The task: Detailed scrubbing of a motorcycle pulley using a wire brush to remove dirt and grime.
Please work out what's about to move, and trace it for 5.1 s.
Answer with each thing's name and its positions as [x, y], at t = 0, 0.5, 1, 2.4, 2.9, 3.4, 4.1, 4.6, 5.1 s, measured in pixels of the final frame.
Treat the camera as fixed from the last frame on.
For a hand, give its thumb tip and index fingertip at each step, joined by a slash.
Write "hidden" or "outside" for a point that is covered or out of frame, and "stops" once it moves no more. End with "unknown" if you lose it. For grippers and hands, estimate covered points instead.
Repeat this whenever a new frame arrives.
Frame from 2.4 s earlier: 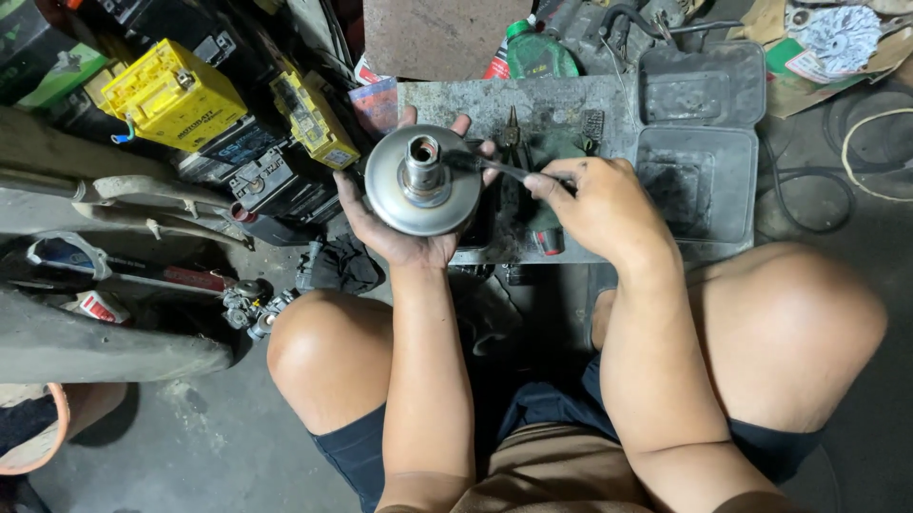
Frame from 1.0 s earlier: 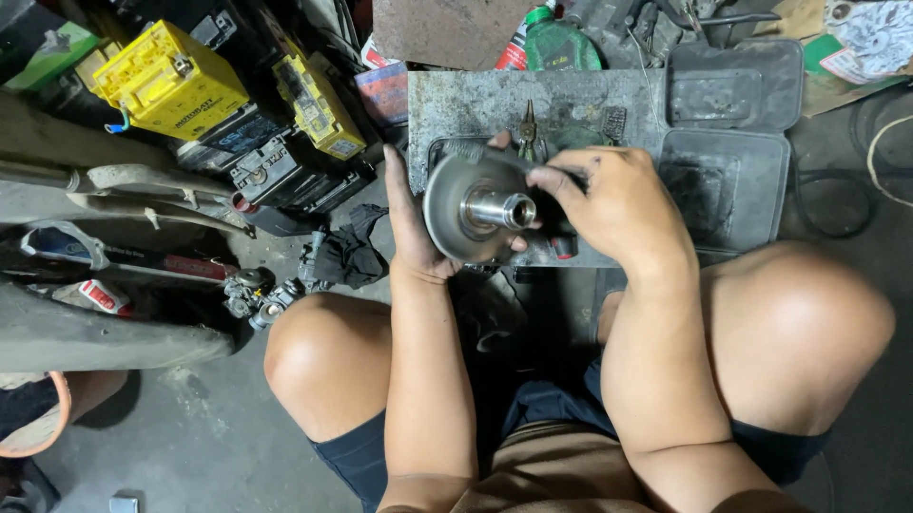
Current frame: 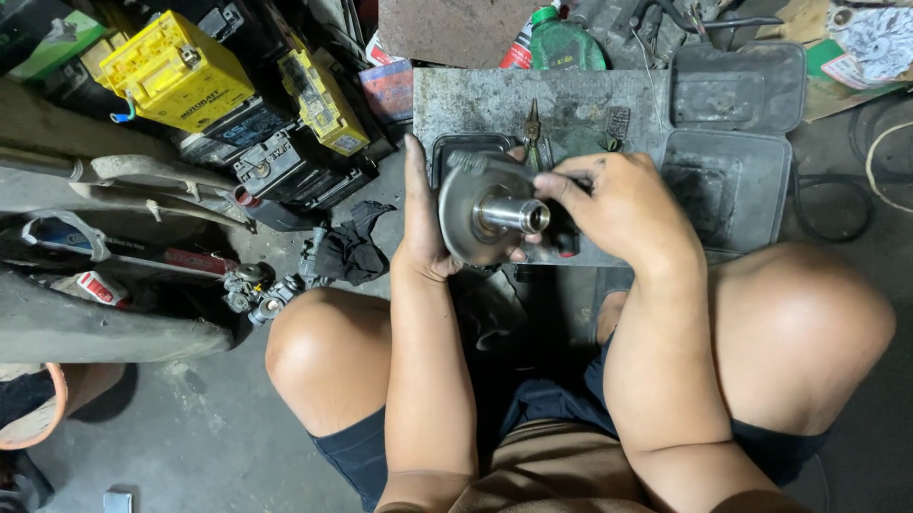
round metal pulley with shaft: [488, 212] [460, 190] [430, 168] [437, 168] [409, 172] [413, 173] [447, 183] [441, 178] [473, 193]
dark-handled wire brush: [531, 174] [543, 158] [512, 197] [474, 203] [520, 169] [514, 181] [537, 152] [539, 181] [538, 153]
left hand: [404, 143]/[521, 157] [359, 154]/[475, 121] [328, 162]/[411, 117] [336, 198]/[400, 110] [319, 201]/[375, 108] [324, 194]/[391, 107] [346, 169]/[459, 107] [345, 170]/[443, 111] [383, 151]/[496, 124]
right hand: [547, 178]/[541, 192] [563, 172]/[558, 187] [536, 205]/[528, 219] [493, 204]/[493, 214] [542, 181]/[549, 186] [536, 191]/[546, 189] [554, 165]/[563, 160] [557, 195]/[570, 194] [561, 167]/[568, 170]

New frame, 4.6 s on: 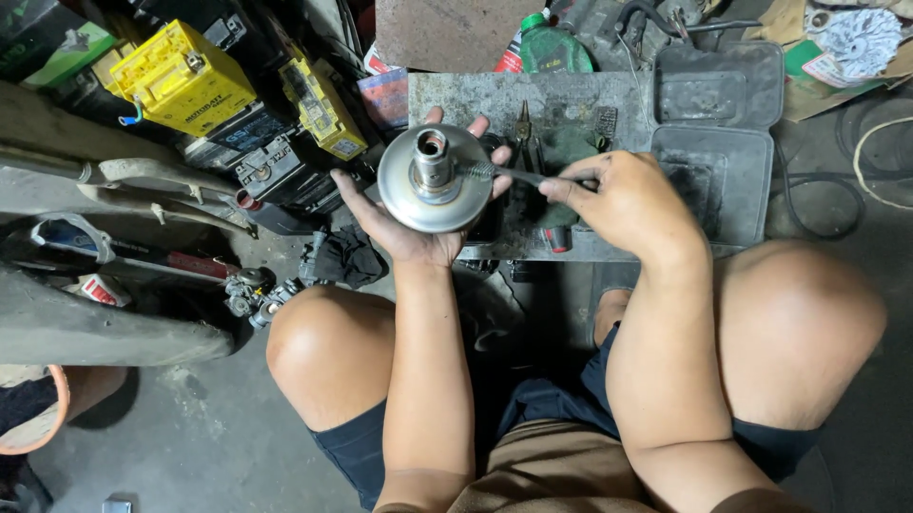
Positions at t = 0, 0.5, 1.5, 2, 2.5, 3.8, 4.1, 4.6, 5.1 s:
round metal pulley with shaft: [435, 175] [466, 189] [476, 196] [464, 186] [452, 183] [440, 179] [446, 177] [423, 173] [416, 173]
dark-handled wire brush: [531, 177] [529, 150] [521, 167] [536, 149] [525, 157] [512, 173] [513, 163] [506, 188] [505, 188]
left hand: [342, 169]/[436, 110] [378, 150]/[487, 121] [395, 145]/[506, 135] [377, 154]/[468, 127] [360, 157]/[446, 117] [352, 153]/[446, 135] [357, 151]/[448, 138] [343, 164]/[387, 127] [337, 179]/[377, 121]
right hand: [548, 190]/[561, 189] [551, 162]/[558, 166] [547, 177]/[547, 176] [558, 159]/[563, 177] [540, 169]/[545, 178] [528, 174]/[535, 175] [527, 167]/[535, 169] [525, 195]/[528, 202] [526, 192]/[521, 205]

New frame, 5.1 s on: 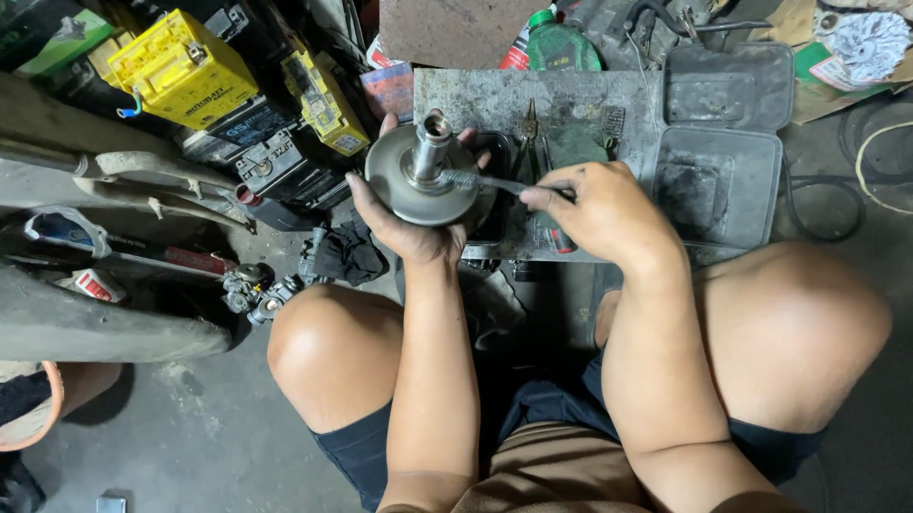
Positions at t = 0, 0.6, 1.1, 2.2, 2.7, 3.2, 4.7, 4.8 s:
dark-handled wire brush: [514, 188] [503, 171] [530, 146] [521, 153] [546, 152] [548, 165] [540, 159] [540, 159]
left hand: [344, 175]/[385, 118] [370, 163]/[385, 118] [426, 156]/[372, 115] [388, 165]/[362, 120] [399, 169]/[376, 107] [404, 172]/[385, 106] [376, 173]/[371, 111] [377, 173]/[370, 110]
right hand: [534, 193]/[529, 206] [520, 177]/[524, 184] [553, 158]/[556, 171] [549, 164]/[545, 173] [570, 154]/[572, 163] [566, 169]/[567, 171] stops

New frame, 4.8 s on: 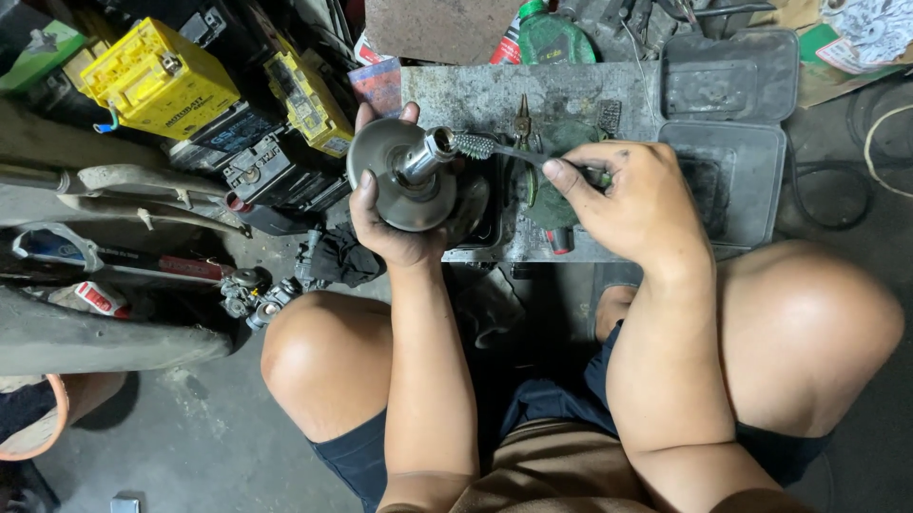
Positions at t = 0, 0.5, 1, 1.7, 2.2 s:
dark-handled wire brush: [532, 158] [534, 154] [547, 158] [543, 156] [522, 179]
left hand: [364, 178]/[355, 111] [367, 179]/[358, 110] [396, 179]/[377, 106] [372, 180]/[387, 106] [354, 174]/[381, 105]
right hand: [562, 169]/[562, 177] [565, 167]/[561, 183] [570, 160]/[574, 160] [564, 165]/[563, 185] [547, 187]/[541, 202]

